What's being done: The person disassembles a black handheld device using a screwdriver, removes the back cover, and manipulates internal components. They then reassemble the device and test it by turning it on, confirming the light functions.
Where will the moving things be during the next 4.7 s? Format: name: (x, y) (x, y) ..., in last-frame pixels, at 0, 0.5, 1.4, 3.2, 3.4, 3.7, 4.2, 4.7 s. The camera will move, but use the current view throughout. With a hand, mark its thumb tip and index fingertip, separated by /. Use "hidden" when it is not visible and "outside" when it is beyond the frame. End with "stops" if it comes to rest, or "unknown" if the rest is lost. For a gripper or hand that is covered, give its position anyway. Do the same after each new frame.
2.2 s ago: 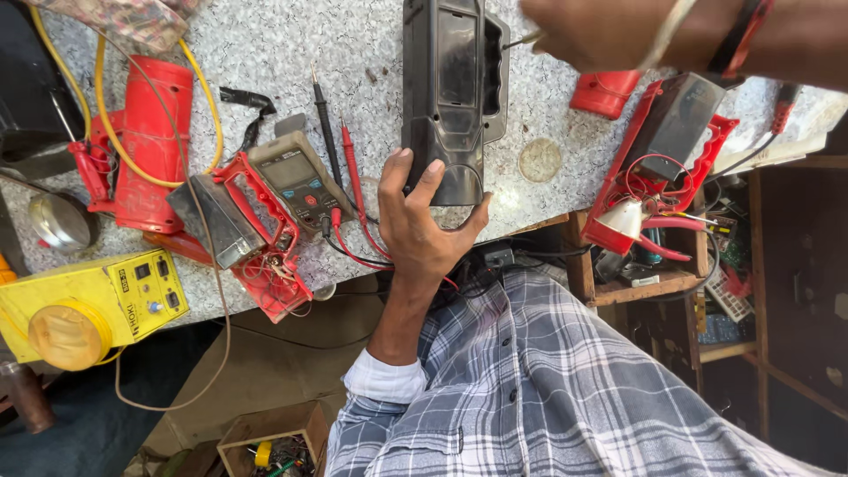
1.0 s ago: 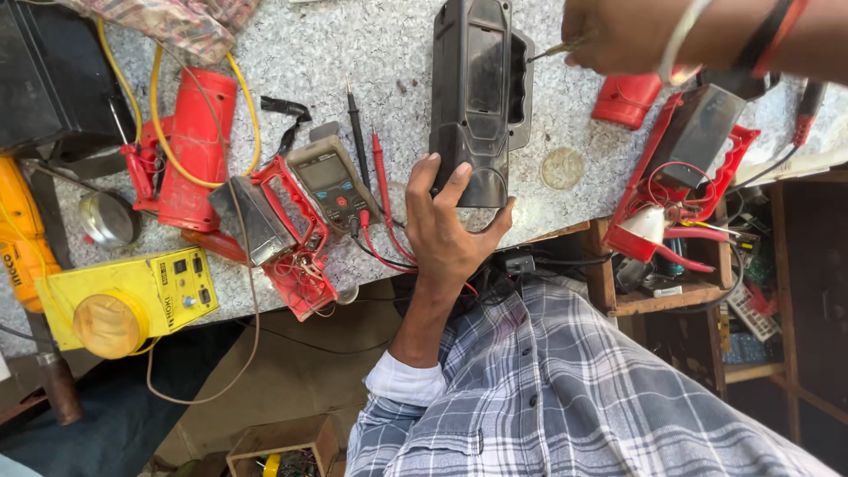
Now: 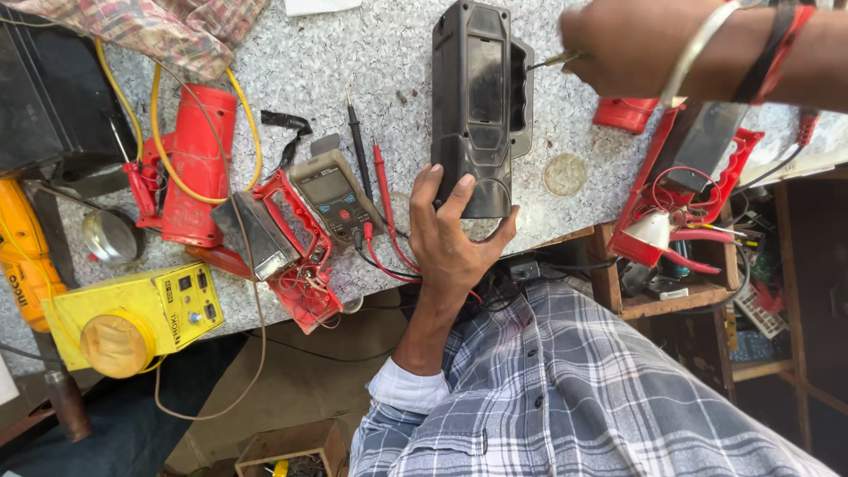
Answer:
black handheld torch: (474, 111) (472, 110) (472, 107) (397, 112) (401, 117) (398, 123) (448, 107) (459, 112)
olive-handled screwdriver: (559, 58) (554, 57) (535, 59) hidden (531, 93) (523, 105) (593, 156) hidden
left hand: (515, 208)/(466, 181) (512, 208)/(463, 181) (512, 206)/(465, 179) (383, 111)/(327, 86) (389, 109)/(335, 89) (400, 129)/(339, 95) (446, 181)/(371, 142) (483, 187)/(396, 140)
right hand: (564, 64)/(578, 48) (560, 69)/(576, 50) (546, 59)/(567, 37) unknown

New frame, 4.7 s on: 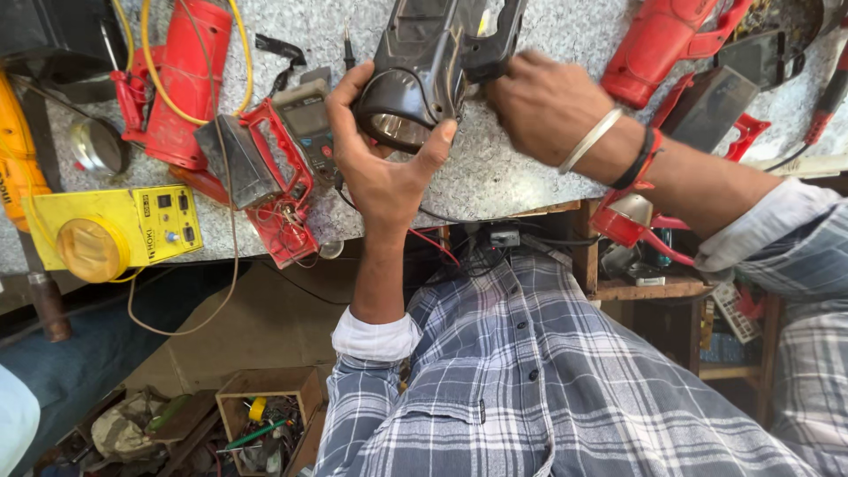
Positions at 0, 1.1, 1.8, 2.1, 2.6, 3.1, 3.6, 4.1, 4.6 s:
black handheld torch: (431, 46) (462, 88) (465, 86) (471, 89) (462, 83) (457, 82) (468, 90) (460, 88) (461, 87)
olive-handled screwdriver: hidden (525, 146) (534, 135) (533, 143) (526, 142) (523, 164) (606, 128) (547, 124) (505, 153)
left hand: (447, 128)/(368, 70) (489, 177)/(410, 135) (493, 182)/(411, 138) (495, 183)/(417, 139) (491, 178)/(408, 137) (488, 178)/(405, 134) (494, 166)/(413, 129) (489, 143)/(408, 110) (490, 156)/(414, 110)
right hand: (496, 111)/(499, 95) (508, 175)/(509, 178) (517, 166)/(509, 173) (511, 174)/(505, 177) (498, 170)/(498, 171) (498, 181)/(493, 166) (585, 139)/(585, 110) (523, 144)/(534, 97) (496, 163)/(504, 134)

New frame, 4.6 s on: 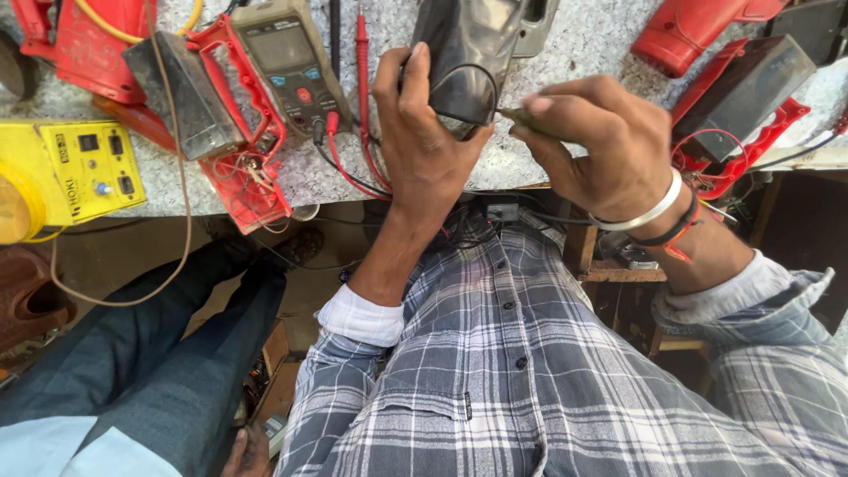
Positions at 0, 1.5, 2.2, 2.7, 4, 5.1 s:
black handheld torch: (477, 27) outside outside outside outside outside
olive-handled screwdriver: (530, 119) (550, 125) (557, 111) (550, 103) (561, 98) (517, 118)
left hand: (497, 117)/(420, 51) (501, 103)/(419, 49) (501, 101)/(419, 46) (503, 99)/(420, 42) (503, 101)/(420, 41) (504, 112)/(420, 58)
right hand: (514, 129)/(538, 96) (519, 140)/(556, 55) (534, 130)/(559, 48) (529, 120)/(551, 27) (531, 106)/(568, 17) (550, 137)/(567, 110)

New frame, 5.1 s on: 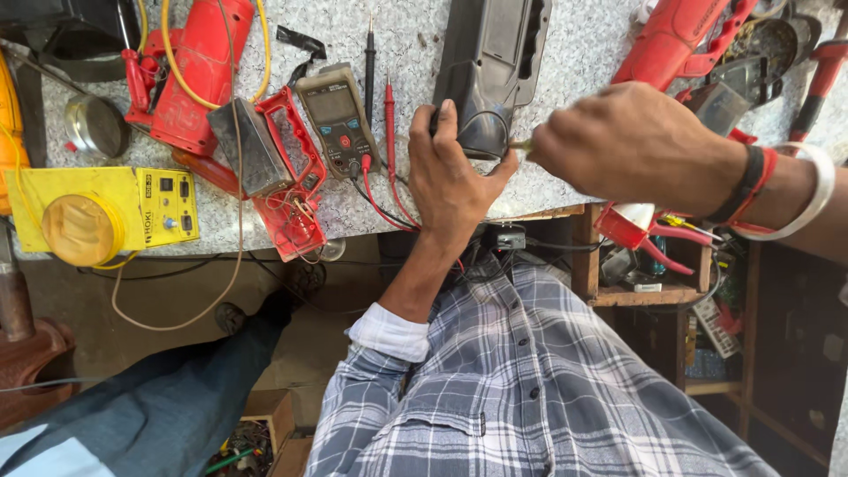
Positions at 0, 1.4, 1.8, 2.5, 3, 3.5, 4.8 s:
black handheld torch: (490, 60) (477, 64) (476, 63) (471, 71) (472, 70) (473, 67) (493, 92)
left hand: (511, 148)/(446, 102) (510, 161)/(442, 114) (510, 165)/(440, 122) (503, 168)/(432, 123) (503, 161)/(431, 122) (506, 162)/(437, 119) (463, 167)/(399, 96)
right hand: (551, 158)/(563, 137) (536, 168)/(547, 146) (531, 172)/(537, 145) (522, 176)/(521, 149) (533, 168)/(531, 148) (529, 167)/(540, 151) outside

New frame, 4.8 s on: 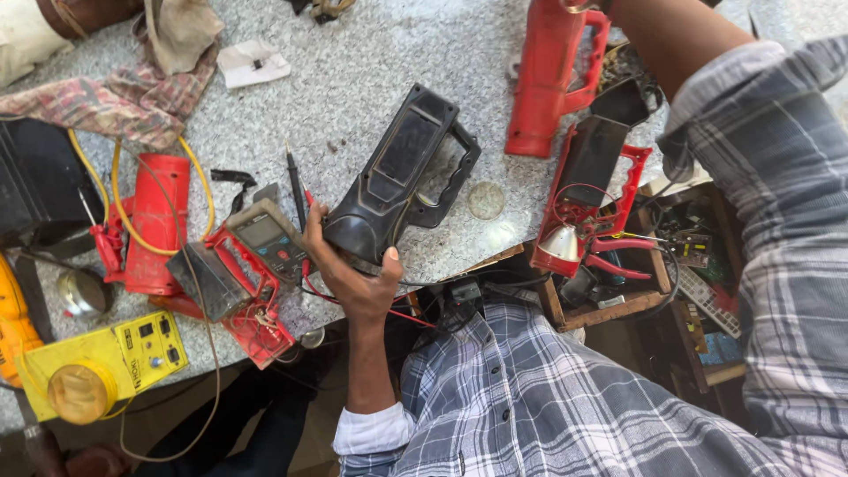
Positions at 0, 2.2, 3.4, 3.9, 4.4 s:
black handheld torch: (398, 179) (429, 169) (423, 171) (424, 168) (427, 176)
olive-handled screwdriver: hidden hidden (499, 98) (509, 91) (458, 115)
left hand: (392, 249)/(316, 208) (413, 247)/(362, 214) (413, 253)/(353, 209) (414, 246)/(343, 205) (391, 253)/(307, 218)

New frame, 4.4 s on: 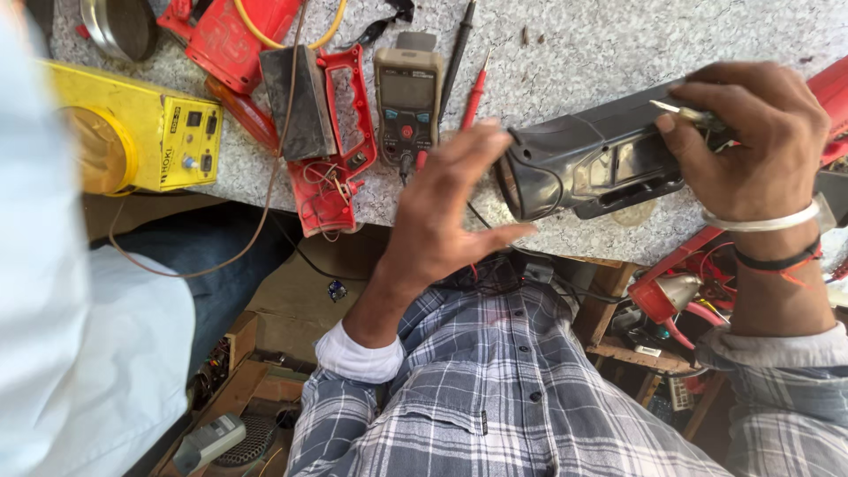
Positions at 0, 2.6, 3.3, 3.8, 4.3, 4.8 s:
olive-handled screwdriver: (696, 117) hidden hidden (309, 30) outside outside
grey digital multimeter: (407, 103) (410, 158) (414, 160) (338, 198) stops
red torch half-shell with battery and wires: (319, 133) (319, 133) (319, 133) (308, 126) (386, 84) (398, 68)
red torch body shell: (245, 33) (245, 33) (245, 33) (245, 33) (245, 33) (242, 61)
left hand: (524, 218)/(483, 133) (459, 158)/(384, 100) (474, 163)/(409, 95) (446, 204)/(366, 163) (319, 202)/(294, 186) (259, 71)/(157, 55)

